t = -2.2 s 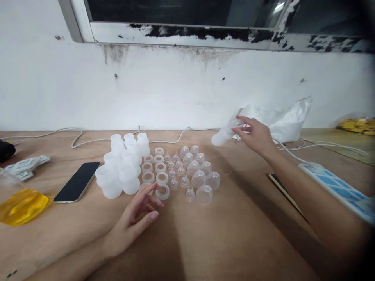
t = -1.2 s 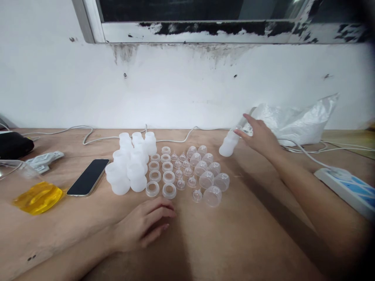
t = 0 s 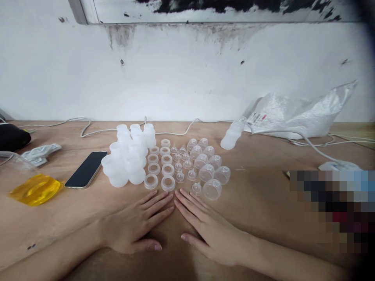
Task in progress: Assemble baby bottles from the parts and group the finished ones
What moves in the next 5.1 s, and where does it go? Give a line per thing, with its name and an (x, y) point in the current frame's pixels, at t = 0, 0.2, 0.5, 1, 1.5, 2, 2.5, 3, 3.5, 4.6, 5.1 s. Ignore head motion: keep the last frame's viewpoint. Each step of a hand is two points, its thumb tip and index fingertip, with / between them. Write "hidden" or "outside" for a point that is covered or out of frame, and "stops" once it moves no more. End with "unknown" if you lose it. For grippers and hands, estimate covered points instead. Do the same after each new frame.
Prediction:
translucent screw ring: (168, 183) (168, 183) (168, 183) (168, 183) (170, 187) (170, 188) (168, 182) (175, 186) (176, 188) (175, 194) (172, 196)
clear silicone nipple: (196, 188) (196, 188) (196, 188) (196, 188) (194, 189) (192, 189) (183, 196) (180, 195) (179, 188) (176, 186) (178, 196)
right hand: (185, 238)/(174, 202) (184, 237)/(174, 203) (184, 237)/(174, 203) (192, 197)/(190, 183) (195, 189)/(189, 190) (197, 190)/(184, 189) (182, 202)/(176, 192) (178, 197)/(178, 186) (181, 191)/(183, 189) (181, 199)/(181, 196) (181, 201)/(179, 202)

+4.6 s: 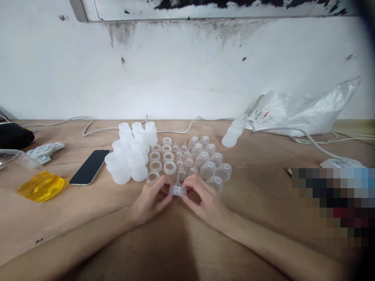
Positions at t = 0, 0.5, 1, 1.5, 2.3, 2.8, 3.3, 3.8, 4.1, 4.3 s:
clear silicone nipple: (178, 183) (180, 192) (182, 191) (181, 191) (179, 189) (182, 188) (187, 185) stops
left hand: (172, 193)/(173, 190) (172, 190)/(179, 185) (181, 201)/(179, 184) (178, 199)/(178, 183) (176, 198)/(176, 182) (180, 199)/(176, 183) (161, 184)/(161, 172) (144, 165)/(126, 153) (143, 166)/(129, 158) (141, 163)/(127, 156)
right hand: (183, 195)/(183, 192) (183, 197)/(181, 198) (184, 194)/(189, 200) (186, 195)/(190, 203) (186, 192)/(189, 199) (178, 197)/(175, 181) (183, 190)/(182, 177) stops

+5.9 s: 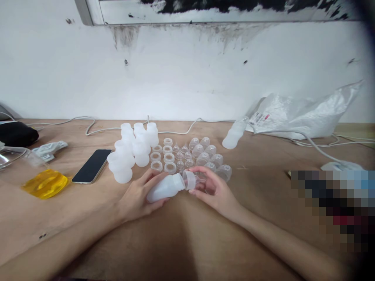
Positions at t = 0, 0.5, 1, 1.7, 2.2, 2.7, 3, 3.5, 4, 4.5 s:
translucent screw ring: (189, 180) (187, 184) (187, 186) (186, 187) (189, 185) (188, 192) (190, 195) (186, 184) (189, 189) (187, 189)
clear silicone nipple: (197, 180) (196, 185) (196, 186) (196, 187) (198, 185) (198, 192) (198, 196) (195, 184) (197, 189) (197, 189)
left hand: (164, 198)/(168, 174) (163, 197)/(167, 175) (163, 198)/(168, 176) (165, 199)/(169, 178) (163, 195)/(167, 176) (163, 203)/(170, 181) (165, 204)/(174, 184) (164, 197)/(169, 176) (165, 200)/(170, 179) (164, 200)/(170, 179)
right hand: (191, 190)/(190, 173) (191, 193)/(187, 175) (190, 196)/(186, 178) (189, 197)/(186, 178) (191, 196)/(189, 178) (188, 191)/(189, 191) (191, 181)/(192, 205) (191, 194)/(185, 176) (190, 189)/(186, 182) (187, 196)/(185, 184)

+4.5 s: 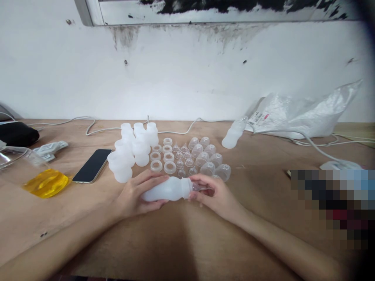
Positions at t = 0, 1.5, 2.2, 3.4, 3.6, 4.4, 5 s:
translucent screw ring: (186, 188) (184, 184) (188, 186) (185, 164) (183, 161) (182, 162) (190, 168)
clear silicone nipple: (196, 187) (193, 183) (197, 186) (194, 162) (191, 160) (190, 161) (199, 167)
frosted bottle body: (163, 190) (162, 186) (167, 185) (161, 168) (160, 167) (160, 168) (165, 172)
clear dome cap: hidden hidden hidden (213, 185) (213, 184) (205, 161) (200, 167)
left hand: (164, 199)/(169, 178) (163, 196)/(167, 174) (161, 193)/(172, 180) (156, 176)/(154, 160) (155, 173)/(153, 161) (155, 172)/(154, 163) (160, 177)/(156, 165)
right hand: (186, 195)/(185, 183) (188, 193)/(183, 175) (188, 190)/(186, 186) (207, 178)/(210, 166) (208, 184)/(206, 176) (210, 167)/(210, 153) (200, 176)/(198, 159)

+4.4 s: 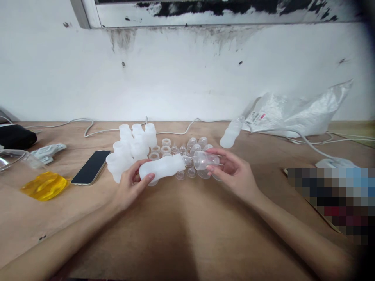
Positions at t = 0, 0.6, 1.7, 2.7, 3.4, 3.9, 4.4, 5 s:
translucent screw ring: (180, 162) (188, 168) (187, 169) (186, 176) (256, 135) (247, 134) stops
clear silicone nipple: (188, 161) (197, 167) (195, 168) (194, 175) hidden hidden hidden hidden
frosted bottle body: (159, 169) (164, 172) (163, 173) (163, 179) (244, 145) (239, 146) stops
clear dome cap: (203, 161) (198, 167) (195, 168) (194, 175) (264, 129) (252, 127) stops
left hand: (154, 172)/(152, 164) (158, 178)/(155, 165) (157, 179)/(153, 165) (156, 182)/(153, 171) (165, 194)/(166, 169) (168, 202)/(173, 180) (168, 204)/(174, 182) (168, 228)/(178, 189)
right hand: (208, 166)/(207, 153) (198, 175)/(195, 159) (197, 175)/(192, 156) (195, 181)/(190, 165) (259, 131)/(268, 122) (247, 129)/(256, 124) (246, 127)/(262, 116) (189, 217)/(178, 187)

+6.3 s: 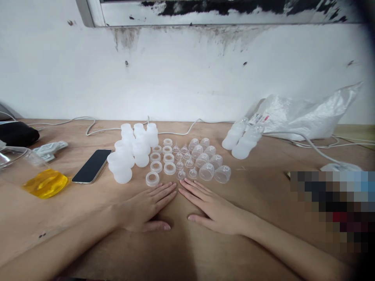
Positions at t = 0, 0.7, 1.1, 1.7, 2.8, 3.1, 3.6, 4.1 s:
translucent screw ring: (152, 179) (153, 179) (154, 179) (171, 170) (173, 179) stops
clear silicone nipple: (182, 174) (181, 174) (179, 175) (178, 176) (176, 179) (177, 181) stops
left hand: (168, 231)/(179, 192) (157, 185)/(154, 175) (157, 183)/(155, 174) (174, 173)/(174, 167) (176, 177)/(179, 171) (178, 178)/(179, 174) (181, 191)/(179, 173) (180, 189)/(175, 176)
right hand: (191, 220)/(179, 190) (181, 179)/(184, 169) (183, 178)/(179, 177) (180, 183)/(176, 172) (184, 177)/(178, 174) (180, 183)/(175, 182) (181, 184)/(182, 189) (182, 184)/(186, 190)

